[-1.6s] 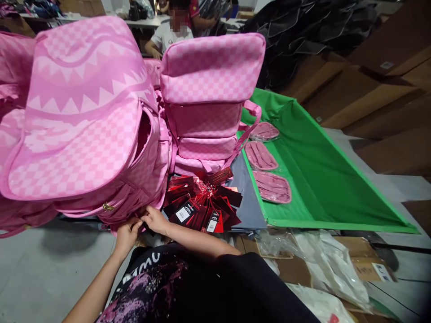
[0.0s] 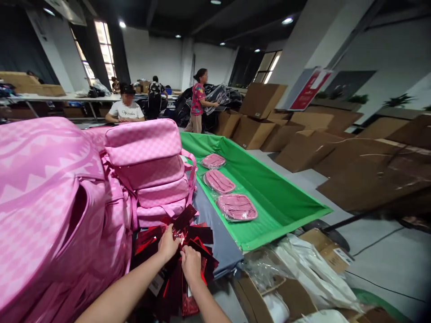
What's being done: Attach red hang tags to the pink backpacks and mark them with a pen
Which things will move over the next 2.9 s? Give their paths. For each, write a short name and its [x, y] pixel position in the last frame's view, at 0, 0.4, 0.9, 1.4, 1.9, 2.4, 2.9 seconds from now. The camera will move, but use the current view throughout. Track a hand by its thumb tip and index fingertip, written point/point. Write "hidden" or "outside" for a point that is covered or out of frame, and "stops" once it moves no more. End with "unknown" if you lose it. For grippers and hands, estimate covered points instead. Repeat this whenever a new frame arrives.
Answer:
red hang tag: [183, 254] [190, 259] [178, 255] [146, 299] outside outside outside
left hand: [182, 239]/[179, 227] [186, 240]/[182, 234] [169, 237]/[168, 229] [127, 300]/[136, 284] outside outside outside
right hand: [185, 253]/[182, 252] [189, 261]/[189, 264] [191, 264]/[189, 263] [161, 295]/[171, 292] outside outside outside

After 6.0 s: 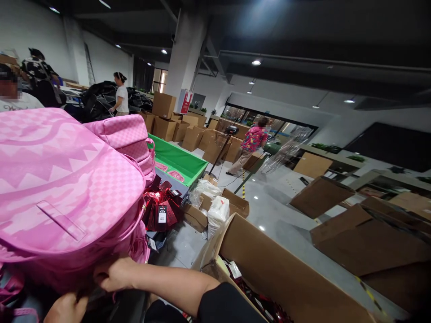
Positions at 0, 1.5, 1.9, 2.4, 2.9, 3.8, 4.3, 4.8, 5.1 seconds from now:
red hang tag: hidden hidden hidden hidden hidden hidden [173, 189] [180, 189] [176, 215]
right hand: [97, 284]/[96, 282] [99, 278]/[92, 283] [100, 278]/[93, 282] [101, 276]/[94, 280] [101, 275]/[95, 274] [173, 191]/[170, 193] [173, 192]/[172, 194] [183, 185]/[182, 188] [176, 210]/[175, 213]

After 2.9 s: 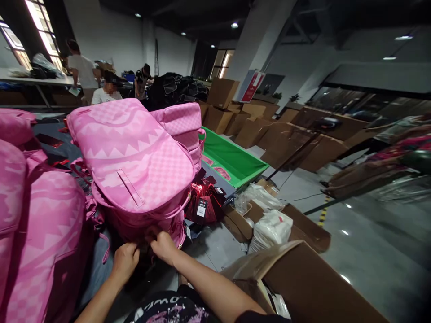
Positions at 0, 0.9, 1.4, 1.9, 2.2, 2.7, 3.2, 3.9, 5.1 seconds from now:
red hang tag: hidden hidden [218, 186] [228, 187] [219, 213] [133, 270] [117, 259] [118, 252] [113, 252]
left hand: [136, 246]/[140, 249] [212, 193]/[209, 189] [215, 181]/[211, 178] unknown
right hand: [148, 238]/[144, 235] [218, 188]/[215, 188] [218, 188]/[216, 190] [233, 184]/[230, 187] [220, 208]/[218, 211] [163, 254]/[160, 251] [134, 239]/[138, 227] [141, 227]/[139, 224] [120, 232]/[122, 237]

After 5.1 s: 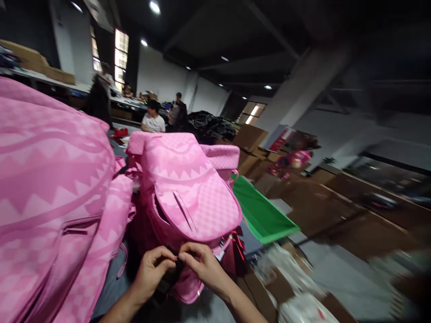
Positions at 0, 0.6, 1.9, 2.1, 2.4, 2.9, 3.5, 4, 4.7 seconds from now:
red hang tag: [170, 273] [168, 277] [173, 280] [174, 279] [175, 279] [176, 276] [176, 276] [175, 277] [181, 281]
left hand: [174, 260]/[175, 263] [172, 258]/[174, 265] [168, 266]/[172, 269] [172, 262]/[173, 269] [175, 263]/[178, 267] [175, 259]/[176, 267] [173, 259]/[176, 261] [173, 260]/[178, 261] [179, 263]/[180, 265]
right hand: [180, 254]/[180, 260] [181, 259]/[177, 265] [182, 267]/[179, 272] [181, 265]/[180, 270] [181, 263]/[179, 267] [183, 262]/[180, 263] [182, 262]/[179, 263] [180, 259]/[178, 261] [186, 258]/[183, 259]

